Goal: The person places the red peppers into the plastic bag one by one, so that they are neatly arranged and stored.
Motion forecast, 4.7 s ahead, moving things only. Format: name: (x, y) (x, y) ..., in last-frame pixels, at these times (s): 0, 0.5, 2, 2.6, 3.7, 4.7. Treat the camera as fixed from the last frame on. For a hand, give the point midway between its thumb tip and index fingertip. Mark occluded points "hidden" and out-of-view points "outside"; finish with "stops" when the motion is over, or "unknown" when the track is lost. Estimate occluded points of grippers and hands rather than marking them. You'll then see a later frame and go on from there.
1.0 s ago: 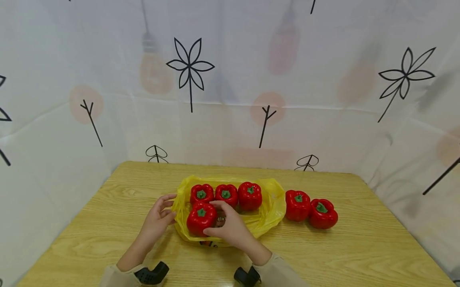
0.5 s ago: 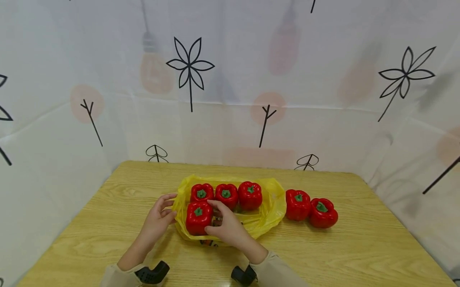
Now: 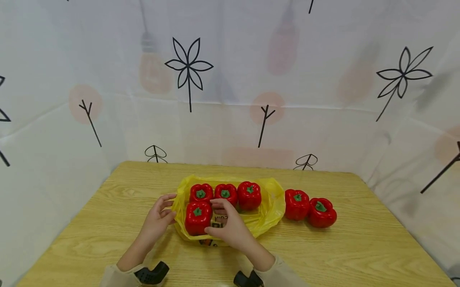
right hand: (214, 215) (220, 215) (272, 211) (293, 208) (325, 205) (338, 206)

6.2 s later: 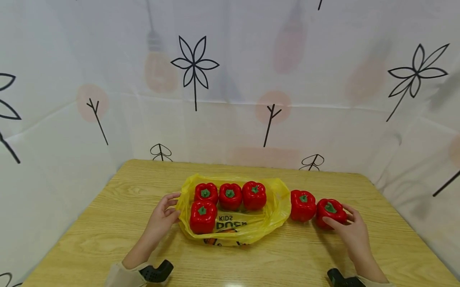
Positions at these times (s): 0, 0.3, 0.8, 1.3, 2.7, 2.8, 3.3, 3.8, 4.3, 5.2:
red bell pepper: (331, 214) (333, 210) (333, 203) (333, 199) (298, 195) (294, 194) (280, 194) (262, 201) (245, 209) (228, 218)
right hand: (342, 210) (345, 207) (346, 201) (346, 197) (311, 192) (307, 192) (291, 192) (272, 199) (251, 207) (238, 218)

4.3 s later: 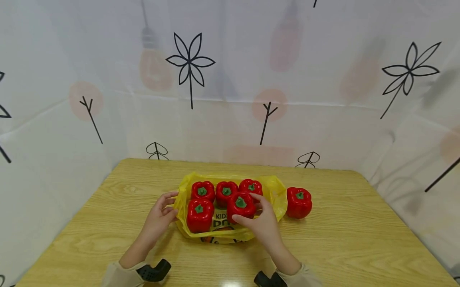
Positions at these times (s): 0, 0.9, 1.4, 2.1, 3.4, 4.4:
red bell pepper: (242, 207) (225, 216) stops
right hand: (248, 205) (235, 215) (239, 215) (251, 209) (276, 204) (302, 199)

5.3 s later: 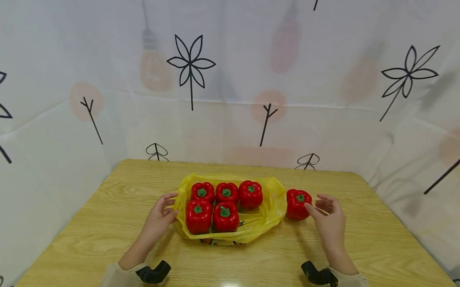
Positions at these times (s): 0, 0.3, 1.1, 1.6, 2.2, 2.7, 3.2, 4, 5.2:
red bell pepper: (299, 204) (299, 204) (298, 204) (298, 204) (301, 200) (302, 194) (301, 190) (283, 189) (259, 203)
right hand: (319, 199) (322, 201) (313, 201) (309, 201) (314, 198) (315, 192) (313, 188) (295, 187) (268, 202)

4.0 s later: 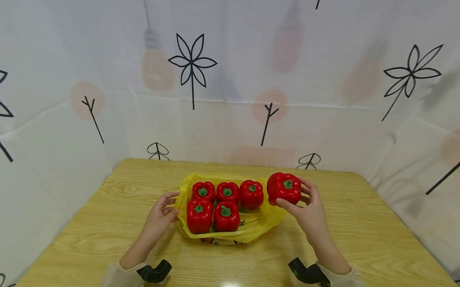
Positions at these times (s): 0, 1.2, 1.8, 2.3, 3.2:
red bell pepper: (284, 189) (260, 203) (254, 210) (253, 214) (253, 214)
right hand: (296, 187) (269, 202) (264, 209) (263, 214) (273, 205)

